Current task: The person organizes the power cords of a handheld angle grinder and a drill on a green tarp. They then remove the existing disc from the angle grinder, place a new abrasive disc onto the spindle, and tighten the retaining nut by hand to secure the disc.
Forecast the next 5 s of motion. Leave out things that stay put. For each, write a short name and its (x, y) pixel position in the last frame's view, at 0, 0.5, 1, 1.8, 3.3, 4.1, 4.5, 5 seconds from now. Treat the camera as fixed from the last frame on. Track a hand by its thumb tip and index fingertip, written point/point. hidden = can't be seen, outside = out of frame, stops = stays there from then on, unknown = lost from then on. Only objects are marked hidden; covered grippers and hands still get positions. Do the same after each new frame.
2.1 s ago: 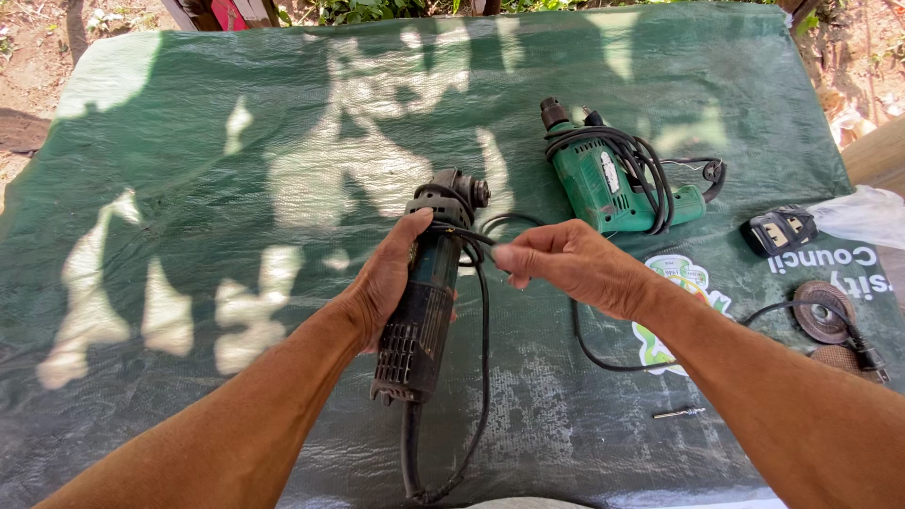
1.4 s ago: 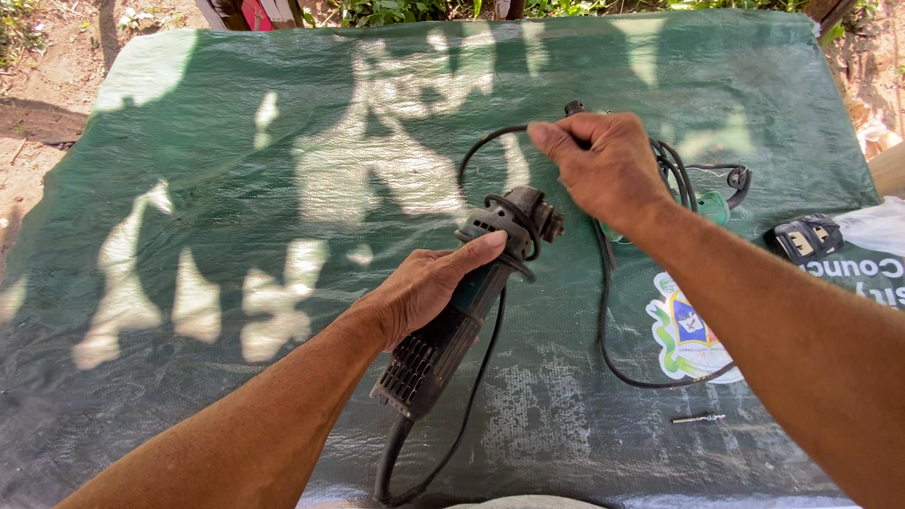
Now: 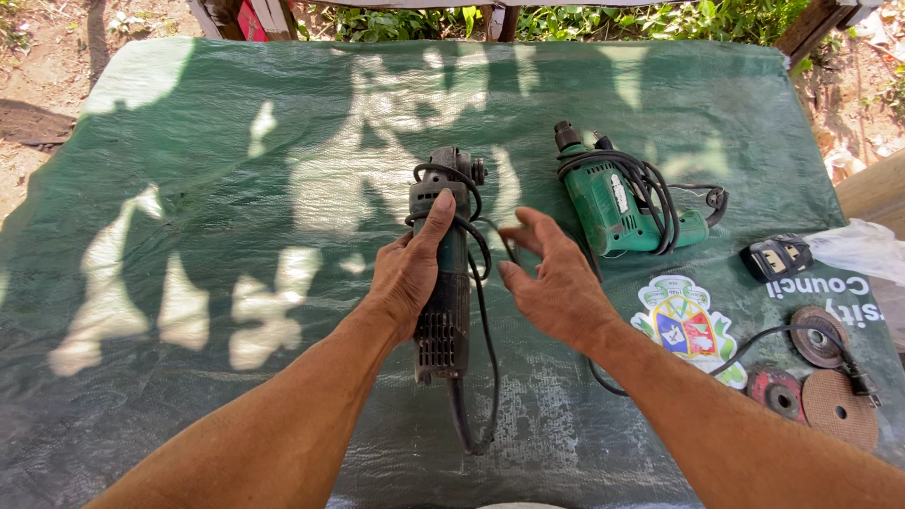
dark angle grinder: (444, 269) (445, 288) (422, 266) (433, 292) (409, 291) (423, 282) stops
black grinder power cord: (523, 269) (557, 282) (586, 270) (529, 312) (560, 300) (644, 230) (681, 243) (691, 220)
metal retaining nut: (479, 171) (473, 166) (467, 161) (494, 191) (432, 215) (442, 210) stops
left hand: (444, 201)/(450, 251) (482, 251)/(462, 278) (432, 212)/(446, 256) (457, 235)/(453, 278) (432, 278)/(376, 257) (666, 341)/(631, 252) (696, 258)/(678, 218) (633, 248)/(621, 253)
right hand: (500, 270)/(519, 212) (514, 168)/(515, 163) (601, 273)/(610, 278) (478, 247)/(473, 264) (619, 341)/(633, 367) (676, 247)/(683, 239) (713, 261)/(708, 249) (845, 204)/(837, 201)

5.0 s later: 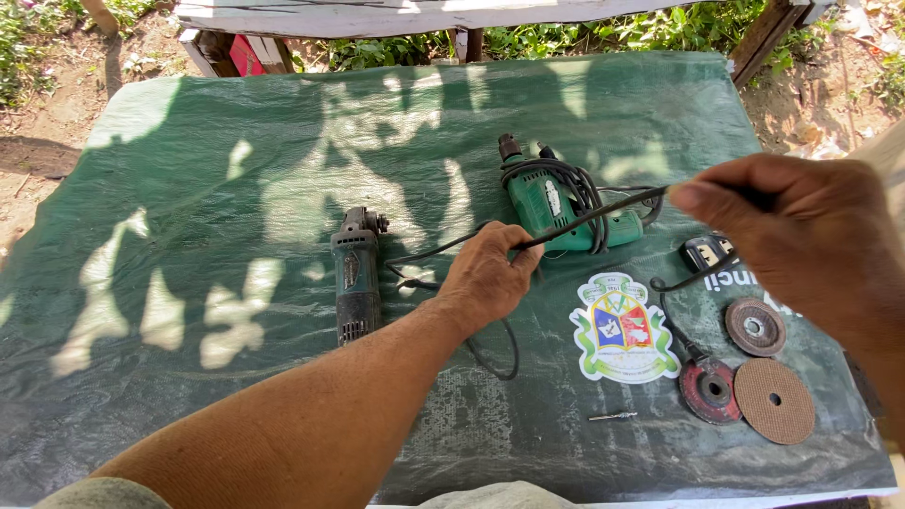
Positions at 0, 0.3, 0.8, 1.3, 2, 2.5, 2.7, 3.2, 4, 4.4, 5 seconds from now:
black grinder power cord: (580, 222) (592, 211) (535, 227) (571, 282) (519, 302) (498, 279) (497, 265) (485, 277) (483, 268) (482, 267) (485, 259)
left hand: (538, 251)/(534, 256) (493, 239)/(487, 245) (451, 212)/(451, 218) (564, 303)/(570, 249) (562, 354)/(551, 353) (508, 330)/(495, 308) (528, 327)/(509, 281) (602, 234)/(605, 288) (602, 237)/(602, 285) (593, 240)/(600, 277) (580, 227)/(597, 279)
right hand: (690, 201)/(693, 198) (843, 136)/(836, 168) (703, 290)/(702, 299) (601, 294)/(589, 288) (616, 308)/(584, 326) (679, 382)/(642, 355) (654, 352)/(636, 325) (674, 248)/(627, 258) (629, 261)/(601, 267) stops

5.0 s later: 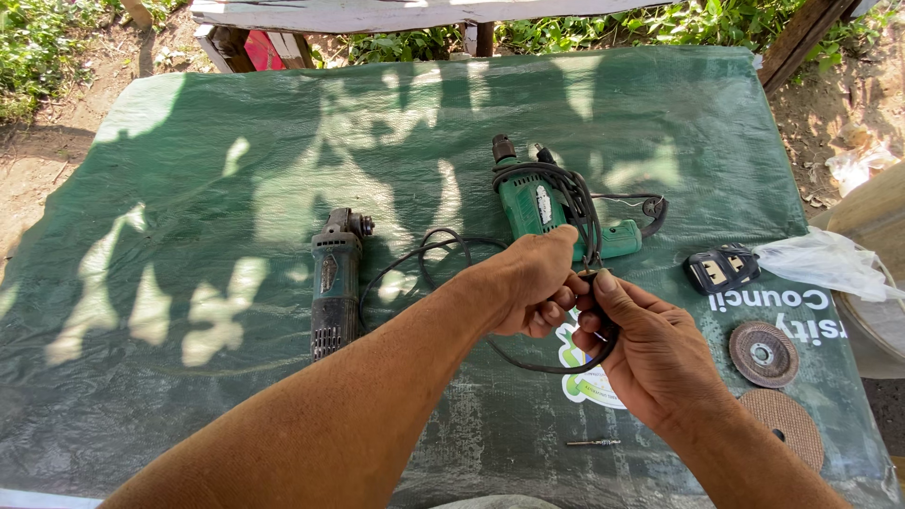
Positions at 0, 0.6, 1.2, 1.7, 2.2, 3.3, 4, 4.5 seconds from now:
black grinder power cord: (460, 266) (514, 318) (525, 278) (519, 278) (491, 288) (536, 260) (589, 287) (619, 293)
left hand: (560, 234)/(575, 290) (512, 309)/(480, 311) (474, 332)/(449, 293) (472, 361)/(461, 313) (471, 379)/(464, 320) (406, 234)/(423, 238) (626, 308)/(623, 306) (524, 306)/(484, 297)
right hand: (608, 275)/(578, 282) (796, 347)/(771, 355) (884, 423)/(885, 444) (755, 362)/(749, 385) (581, 285)/(581, 250) (781, 304)/(790, 307) (629, 282)/(624, 305) (720, 291)/(735, 295)

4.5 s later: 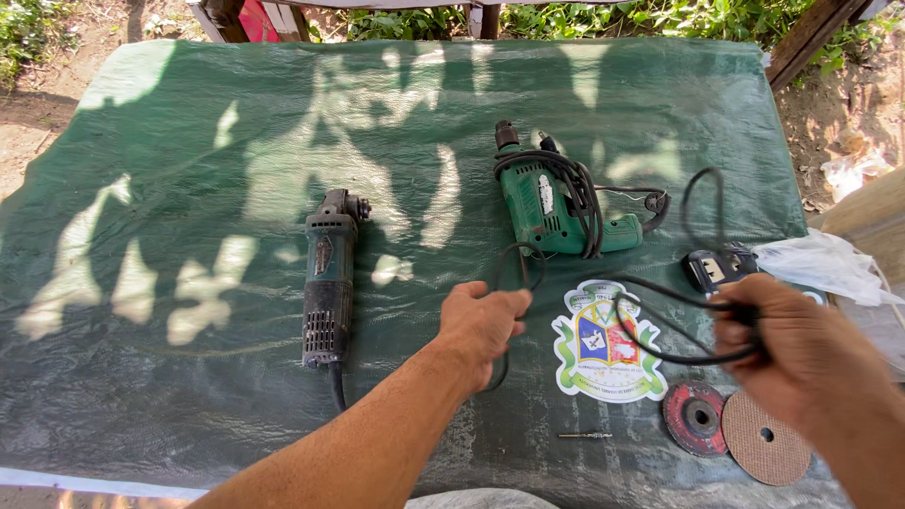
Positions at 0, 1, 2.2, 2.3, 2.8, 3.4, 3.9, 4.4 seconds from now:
black grinder power cord: (622, 290) (677, 290) (679, 356) (687, 356) (666, 374) stops
left hand: (527, 299)/(486, 287) (642, 405)/(632, 399) (545, 356)/(534, 354) (550, 369)/(532, 362) (496, 387)/(483, 360) (486, 384)/(473, 353) (480, 380)/(468, 344) (475, 385)/(462, 351)
right hand: (727, 293)/(741, 299) (827, 203)/(874, 207) (849, 436)/(877, 427) (849, 438)/(894, 426) (813, 419)/(878, 399) (798, 348)/(816, 334) (808, 417)/(816, 394) (790, 411)/(808, 400)

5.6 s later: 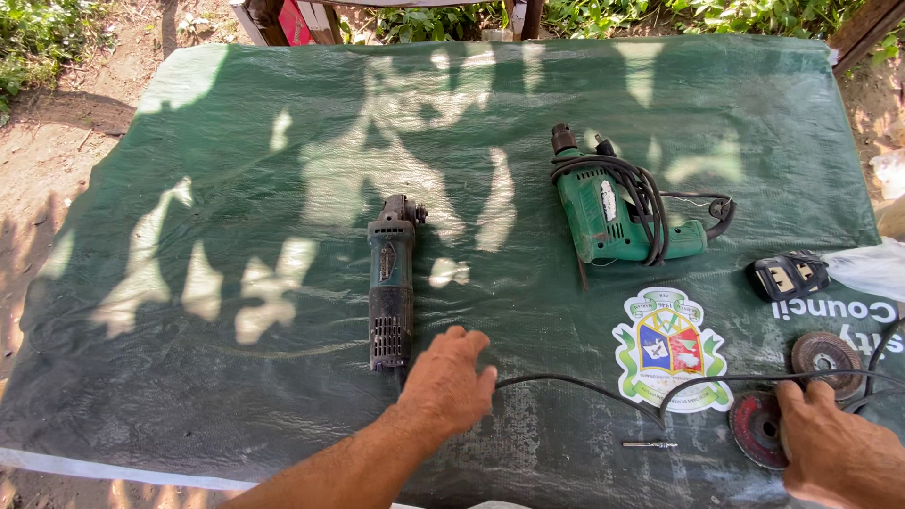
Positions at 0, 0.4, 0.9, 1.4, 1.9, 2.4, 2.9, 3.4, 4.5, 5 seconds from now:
dark angle grinder: (392, 284) (391, 275) (383, 288) (404, 308) (457, 325) (458, 332) (456, 341) (463, 339) (469, 355) (467, 361)
brown abrasive disc: (800, 438) (673, 363) (555, 313) (548, 308) (542, 283) (542, 291) (535, 316) stops
metal retaining nut: (420, 213) (420, 213) (408, 215) (426, 226) (489, 241) (491, 249) (495, 258) (494, 248) (500, 266) (497, 271)
left hand: (491, 374)/(480, 344) (428, 285)/(396, 235) (410, 268)/(359, 214) (426, 285)/(386, 234) (485, 301)/(448, 252) (486, 305)/(439, 253) (488, 317)/(443, 261) (485, 310)/(439, 257) (503, 321)/(448, 275) (503, 322)/(451, 275)
right hand: (792, 464)/(790, 392) (648, 397)/(695, 329) (586, 296)/(585, 300) (580, 284)/(556, 316) (568, 278)/(547, 308) (572, 299)/(574, 315) (516, 242)/(515, 260) (498, 247)/(494, 249) (504, 261)/(503, 276) (498, 276)/(502, 262)

